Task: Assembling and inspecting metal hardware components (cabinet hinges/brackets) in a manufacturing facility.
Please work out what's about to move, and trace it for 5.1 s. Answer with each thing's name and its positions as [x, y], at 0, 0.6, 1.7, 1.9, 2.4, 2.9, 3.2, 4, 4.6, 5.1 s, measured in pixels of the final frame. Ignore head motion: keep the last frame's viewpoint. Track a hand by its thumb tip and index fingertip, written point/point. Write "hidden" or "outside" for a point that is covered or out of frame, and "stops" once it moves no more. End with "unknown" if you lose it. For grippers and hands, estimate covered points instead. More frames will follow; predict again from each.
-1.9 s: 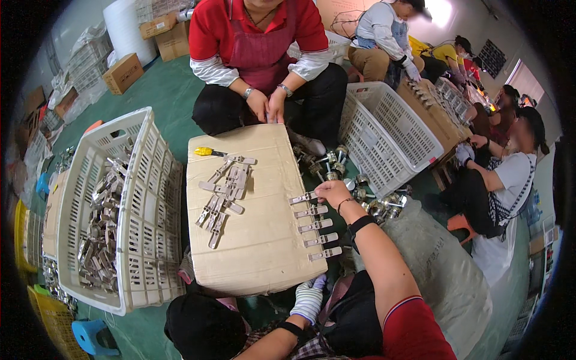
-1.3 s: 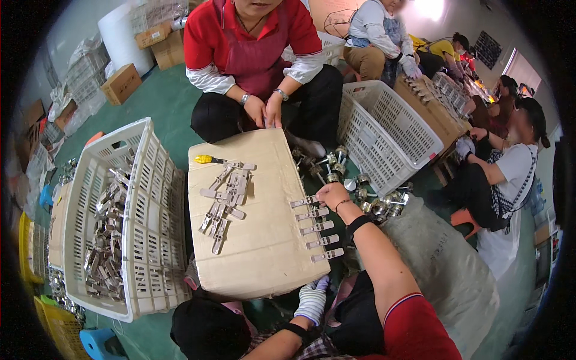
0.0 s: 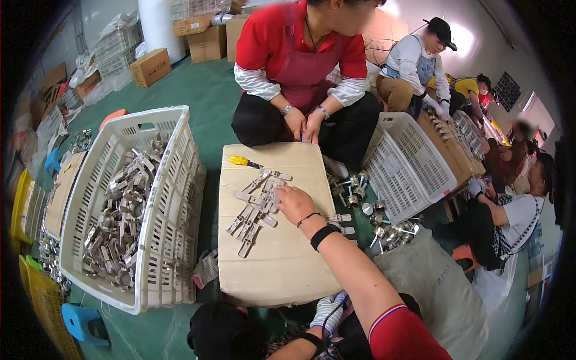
flat metal clip: [277, 195] [328, 197] [324, 205] [323, 205] [324, 205] [323, 206] [331, 205] stops
left hand: [345, 293]/[347, 290] [341, 293]/[340, 290] [339, 294]/[338, 291] [338, 294]/[337, 292] [339, 295]/[336, 292] [337, 293]/[335, 291] [337, 293]/[334, 290] [334, 292]/[332, 289] [336, 291]/[333, 287] [328, 288]/[328, 286]
right hand: [277, 206]/[277, 191] [340, 192]/[340, 191] [333, 199]/[333, 199] [334, 199]/[334, 199] [333, 200]/[333, 200] [330, 203]/[331, 200] [315, 218]/[325, 195] [301, 228]/[315, 201] [303, 264]/[317, 233] [308, 250]/[318, 226]

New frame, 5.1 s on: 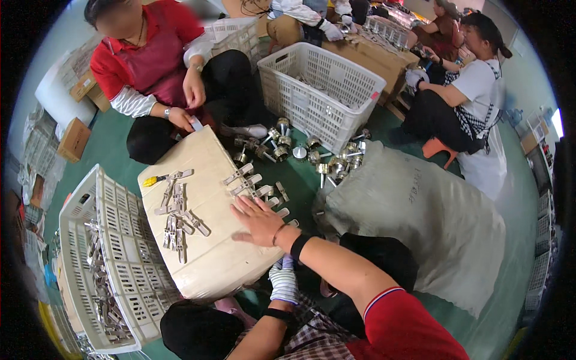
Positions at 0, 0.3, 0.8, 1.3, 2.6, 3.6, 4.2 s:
metal hub with shaft: hidden hidden hidden [321, 205] [326, 239] [292, 219] [279, 250]
left hand: [287, 253]/[289, 250] [289, 254]/[293, 250] [289, 259]/[295, 261] [289, 257]/[293, 258] [291, 249]/[295, 247] [291, 253]/[297, 249] [295, 257]/[298, 253]
right hand: [235, 229]/[236, 200] [302, 169]/[306, 166] [317, 217]/[317, 215] [321, 211]/[321, 210] [320, 222]/[308, 221] [291, 238]/[290, 206] [286, 263]/[273, 236]

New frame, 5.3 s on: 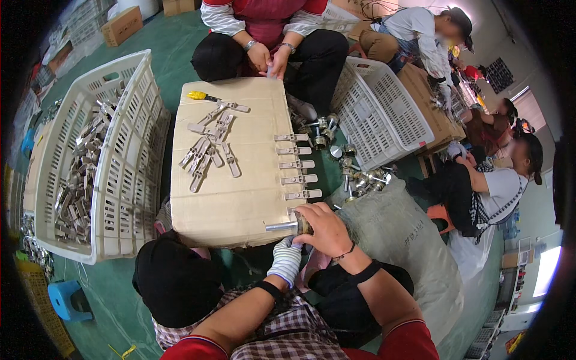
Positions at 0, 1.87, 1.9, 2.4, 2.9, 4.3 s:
metal hub with shaft: [299, 224] hidden hidden [296, 219] [298, 222] [305, 235]
left hand: [300, 238]/[302, 236] [303, 233]/[305, 233] [303, 234]/[305, 234] [304, 241]/[303, 241] [310, 236]/[289, 211] [300, 245]/[307, 222]

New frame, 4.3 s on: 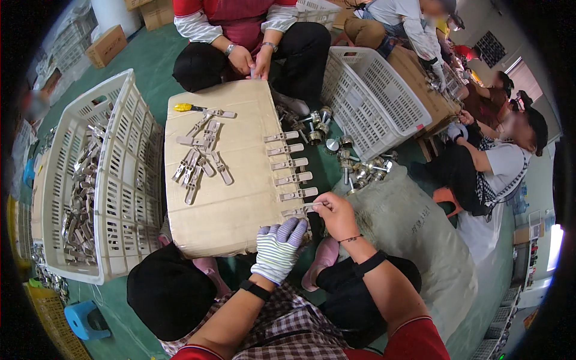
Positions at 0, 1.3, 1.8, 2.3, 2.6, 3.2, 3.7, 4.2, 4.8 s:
metal hub with shaft: [304, 235] [304, 234] [304, 235] [304, 235] [304, 234] [297, 219] [286, 202] [288, 196] [291, 195]
left hand: [301, 246]/[305, 222] [297, 243]/[305, 223] [299, 247]/[305, 223] [299, 250]/[304, 223] [302, 246]/[304, 221] [306, 236]/[293, 204] [299, 212]/[286, 194] [298, 200]/[286, 189] [298, 196]/[290, 187]
right hand: [315, 206]/[316, 203] [315, 205]/[315, 206] [315, 203]/[314, 202] [315, 205]/[315, 206] [314, 206]/[315, 207] [309, 206]/[311, 207] [307, 207]/[307, 207] [308, 209]/[311, 200] [296, 222]/[295, 185]

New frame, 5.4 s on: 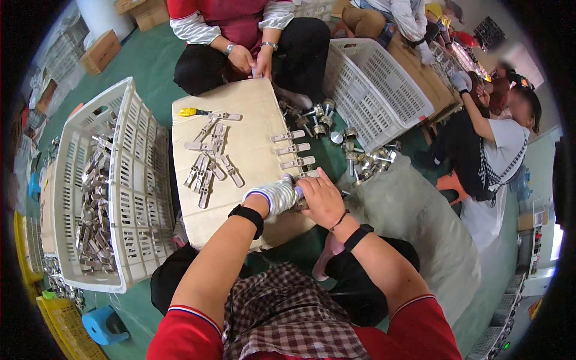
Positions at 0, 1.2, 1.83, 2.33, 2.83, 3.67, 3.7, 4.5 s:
metal hub with shaft: [300, 193] [301, 192] [299, 186] [298, 175] [297, 166] [292, 160] [292, 159] [290, 145]
left hand: [303, 189]/[288, 186] [288, 200]/[285, 190] [286, 193]/[284, 190] [296, 207]/[276, 181] [302, 190]/[281, 175] [290, 185]/[268, 165] [290, 185]/[268, 165] [286, 162]/[276, 156]
right hand: [306, 210]/[301, 182] [306, 207]/[301, 177] [306, 201]/[299, 171] [305, 192]/[297, 165] [302, 179]/[294, 157] [301, 170]/[291, 145] [301, 170]/[290, 145] [295, 153]/[282, 131]

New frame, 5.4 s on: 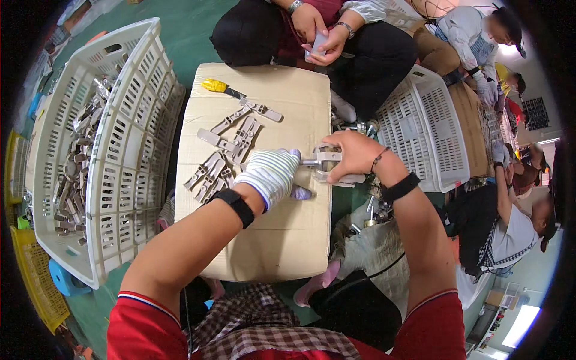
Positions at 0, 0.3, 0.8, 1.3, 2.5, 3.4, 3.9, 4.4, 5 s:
metal hub with shaft: [324, 162] [326, 157] [325, 153] [326, 133] [328, 107] [323, 138] [313, 253] [311, 239] [319, 220]
left hand: [306, 196]/[288, 164] [315, 193]/[295, 154] [324, 173]/[305, 154] [327, 146]/[329, 136] [331, 118]/[324, 108] [314, 150]/[296, 147] [319, 276]/[291, 256] [314, 251]/[297, 239] [326, 238]/[303, 224]
right hand: [333, 179]/[327, 151] [334, 171]/[325, 155] [326, 156]/[327, 135] [327, 154]/[329, 119] [335, 122]/[331, 87] [328, 155]/[332, 128] [319, 270]/[322, 239] [316, 260]/[317, 223] [321, 238]/[325, 196]

